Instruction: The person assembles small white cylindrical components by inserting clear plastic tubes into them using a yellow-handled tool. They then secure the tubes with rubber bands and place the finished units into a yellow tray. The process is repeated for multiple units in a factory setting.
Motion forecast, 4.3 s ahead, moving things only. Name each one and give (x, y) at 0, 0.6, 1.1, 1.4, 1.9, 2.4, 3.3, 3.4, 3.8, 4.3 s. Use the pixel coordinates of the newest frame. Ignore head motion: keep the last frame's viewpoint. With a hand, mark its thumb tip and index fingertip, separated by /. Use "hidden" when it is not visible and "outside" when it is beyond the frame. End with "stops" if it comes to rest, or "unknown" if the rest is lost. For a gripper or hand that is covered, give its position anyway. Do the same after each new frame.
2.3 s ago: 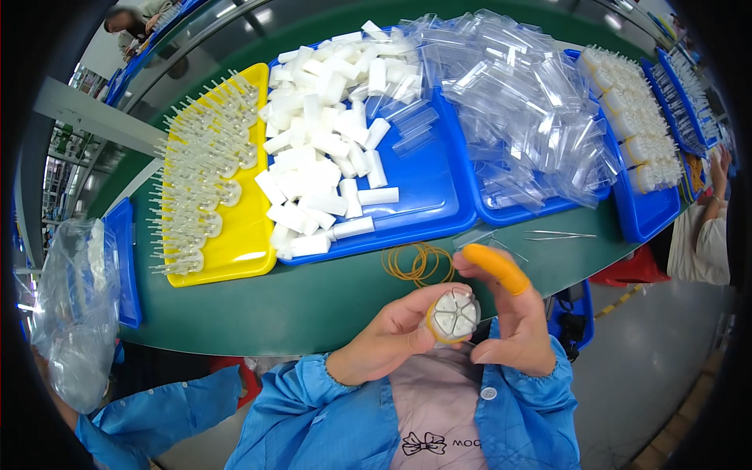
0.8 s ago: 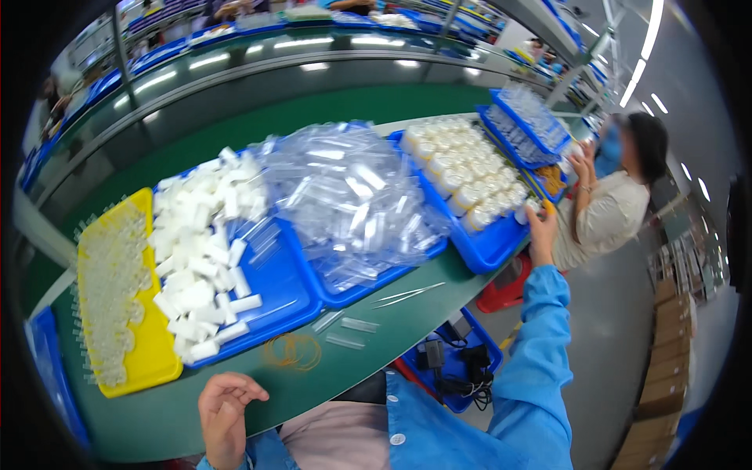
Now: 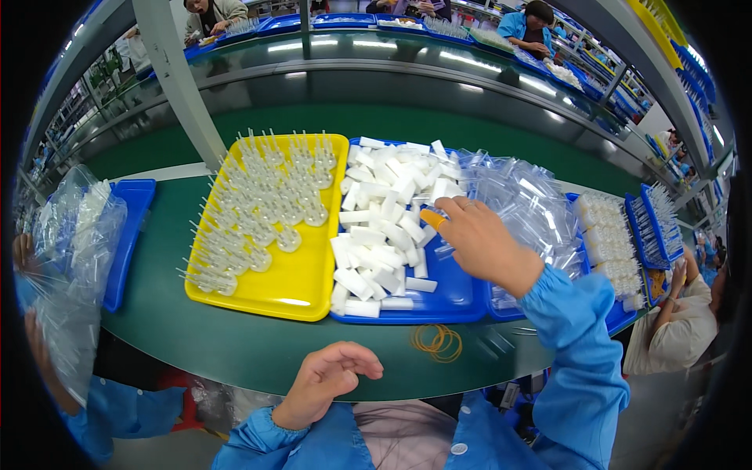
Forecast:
bunch of clear plastic sleeves: hidden hidden (454, 271) (468, 330) (498, 342) (483, 347) stops
left hand: (355, 378)/(371, 360) (324, 376)/(345, 361) (317, 379)/(336, 368) (383, 367)/(394, 329) (448, 249)/(459, 230) (417, 186)/(419, 182) (427, 172)/(437, 162) (433, 152)/(441, 141) (467, 158)/(467, 142) (472, 179)/(470, 171)
right hand: (458, 254)/(431, 215) (452, 274)/(433, 237) (461, 284)/(445, 259) (469, 336)/(446, 317) (513, 350)/(507, 331) (496, 353)/(507, 327) (503, 345)/(519, 323) (502, 346)/(517, 322) (501, 343)/(516, 322) (506, 338)/(519, 315)

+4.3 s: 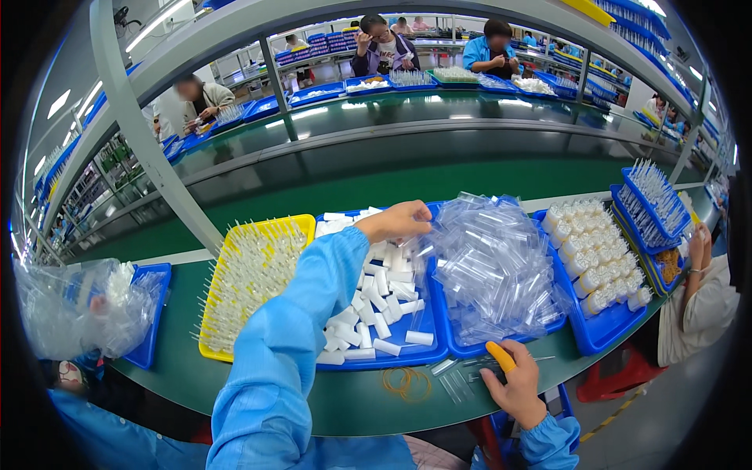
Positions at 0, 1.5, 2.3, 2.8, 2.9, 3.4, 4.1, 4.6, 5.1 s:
metal tweezers: (529, 361) (529, 361) (529, 361) (517, 358) (518, 358) (547, 352) (490, 422) (457, 421) (440, 424)
bunch of clear plastic sleeves: hidden (442, 311) (435, 302) (461, 334) (466, 340) (491, 370) stops
left hand: (431, 229)/(432, 220) (434, 332)/(442, 288) (429, 312)/(439, 286) (478, 390)/(500, 370) (483, 395)/(511, 365) (512, 408)/(529, 383) (533, 367)/(555, 356) (400, 334)/(407, 326) (401, 336)/(409, 331)
right hand: (485, 373)/(494, 348) (490, 367)/(497, 346) (503, 362)/(509, 347) (541, 362)/(544, 351) (539, 361)/(543, 352) (565, 363)/(568, 359) (510, 429)/(496, 419) (464, 416)/(455, 410) (465, 419)/(474, 408)

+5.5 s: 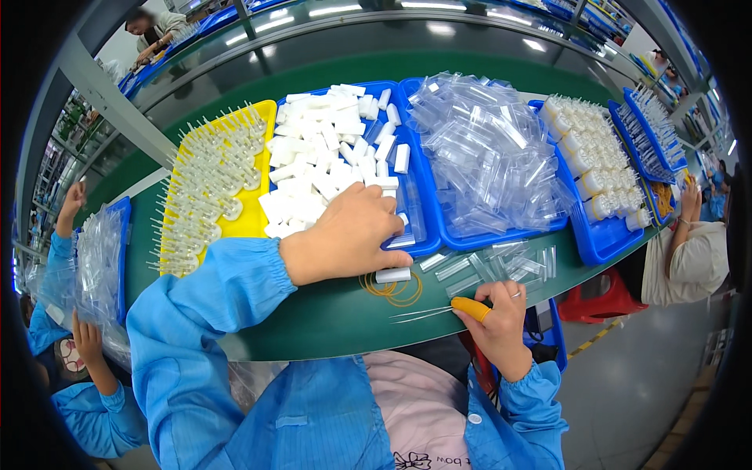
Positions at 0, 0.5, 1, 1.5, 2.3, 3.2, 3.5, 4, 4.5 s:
bunch of clear plastic sleeves: hidden hidden hidden hidden hidden (509, 214) (546, 261) (535, 265) (535, 265)
left hand: (404, 259)/(395, 233) (391, 164)/(393, 158) (381, 134)/(367, 121) (381, 136)/(372, 121) (397, 151)/(390, 145) (396, 166)/(382, 157) (391, 168)/(384, 152) (515, 268)/(527, 253) (544, 236)/(569, 217)
right hand: (460, 313)/(462, 305) (459, 312)/(461, 303) (428, 251)/(422, 234) (422, 216)/(421, 206) (412, 185)/(414, 169) (508, 236)/(506, 199) (559, 260)/(558, 237) (564, 247)/(577, 220) (567, 258)/(590, 228)

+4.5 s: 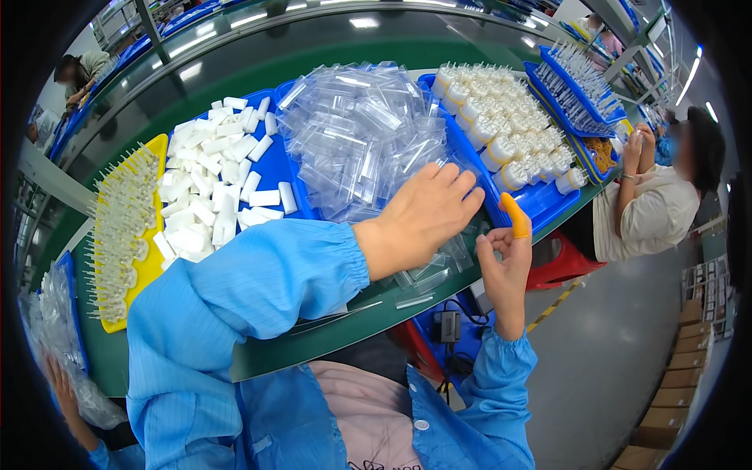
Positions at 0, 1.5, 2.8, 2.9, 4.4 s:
round plastic base with prongs: hidden hidden (202, 335) (203, 335) (282, 383)
white foam block: hidden (321, 310) hidden hidden (286, 372)
left hand: (444, 221)/(471, 195) (135, 310)/(129, 306) (203, 340)/(192, 336) (204, 340)/(191, 336) (282, 397)/(272, 377)
right hand: (481, 240)/(503, 202) (332, 315)/(330, 304) (337, 326)/(324, 308) (337, 326)/(320, 306) (299, 355)/(293, 340)

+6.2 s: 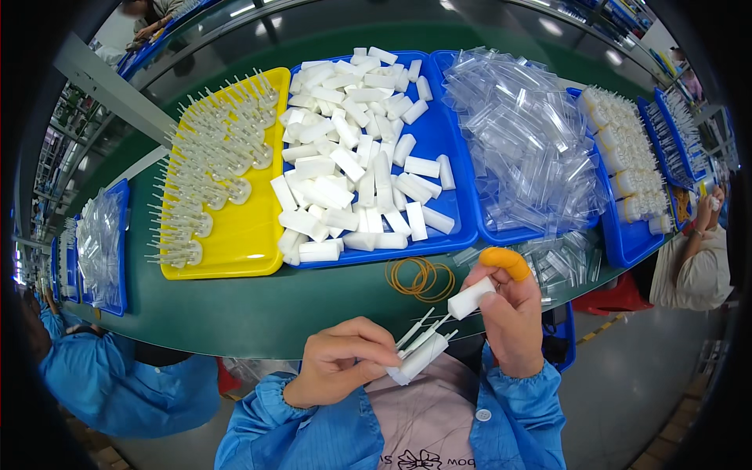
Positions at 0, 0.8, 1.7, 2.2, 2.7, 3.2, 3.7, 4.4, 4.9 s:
round plastic base with prongs: (402, 364) (400, 354) (369, 341) (320, 326) (278, 305) (276, 299) (262, 292) (216, 314) (202, 339)
white foam block: (424, 356) hidden (385, 334) (333, 311) (294, 293) (293, 287) (279, 280) (227, 303) (208, 331)
white foam block: (471, 298) (450, 321) hidden hidden (280, 283) (279, 275) (267, 269) (215, 290) (198, 319)
white foam block: hidden hidden hidden hidden hidden (374, 275) (374, 275) (365, 279) (367, 299)
left hand: (386, 371)/(397, 360) (386, 376)/(408, 376) (365, 355)/(366, 348) (312, 337)/(310, 323) (264, 315)/(263, 294) (261, 309)/(258, 285) (249, 303)/(244, 275) (207, 327)/(194, 298) (198, 351)/(185, 319)
right hand: (480, 301)/(484, 255) (468, 313)/(458, 283) (303, 262)/(270, 209) (331, 264)/(326, 240) (342, 276)/(331, 257) (357, 209)/(351, 204) (336, 372)/(316, 357) (381, 289)/(376, 266) (391, 298)/(374, 278)

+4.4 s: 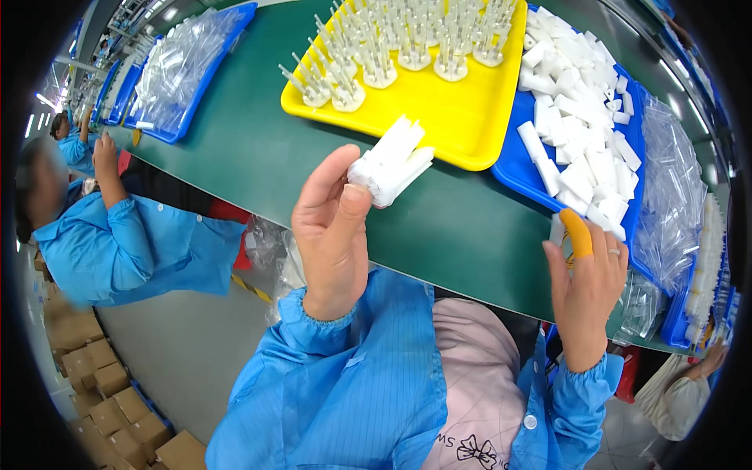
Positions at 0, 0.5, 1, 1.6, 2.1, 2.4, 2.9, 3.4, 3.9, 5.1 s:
round plastic base with prongs: (375, 180) (337, 203) (278, 236) (221, 289) (216, 310) (233, 314) (276, 325) (479, 359) (534, 326) (579, 313)
white foam block: (405, 173) (364, 196) (290, 229) hidden hidden hidden hidden (506, 355) (548, 326) (595, 321)
white foam block: (392, 149) (350, 174) (276, 209) (208, 273) (202, 297) (222, 300) (277, 304) (505, 342) (547, 312) hidden
white foam block: (557, 230) (527, 249) (561, 260) (598, 276) (556, 381) (539, 330) (558, 344) (585, 365) (602, 295) (604, 304)
left hand: (353, 190)/(346, 145) (321, 219)/(316, 164) (266, 249)/(260, 199) (222, 295)/(205, 266) (217, 315)/(199, 292) (232, 320)/(212, 290) (268, 332)/(251, 303) (451, 355)/(478, 362) (503, 332)/(540, 334) (554, 320)/(577, 285)
right hand: (553, 247)/(566, 224) (545, 260)/(542, 233) (572, 252)/(571, 236) (615, 270)/(603, 229) (572, 361)/(567, 345) (538, 309)/(538, 285) (525, 224)/(533, 213) (586, 362)/(589, 348) (613, 282)/(600, 273) (615, 297)/(606, 292)

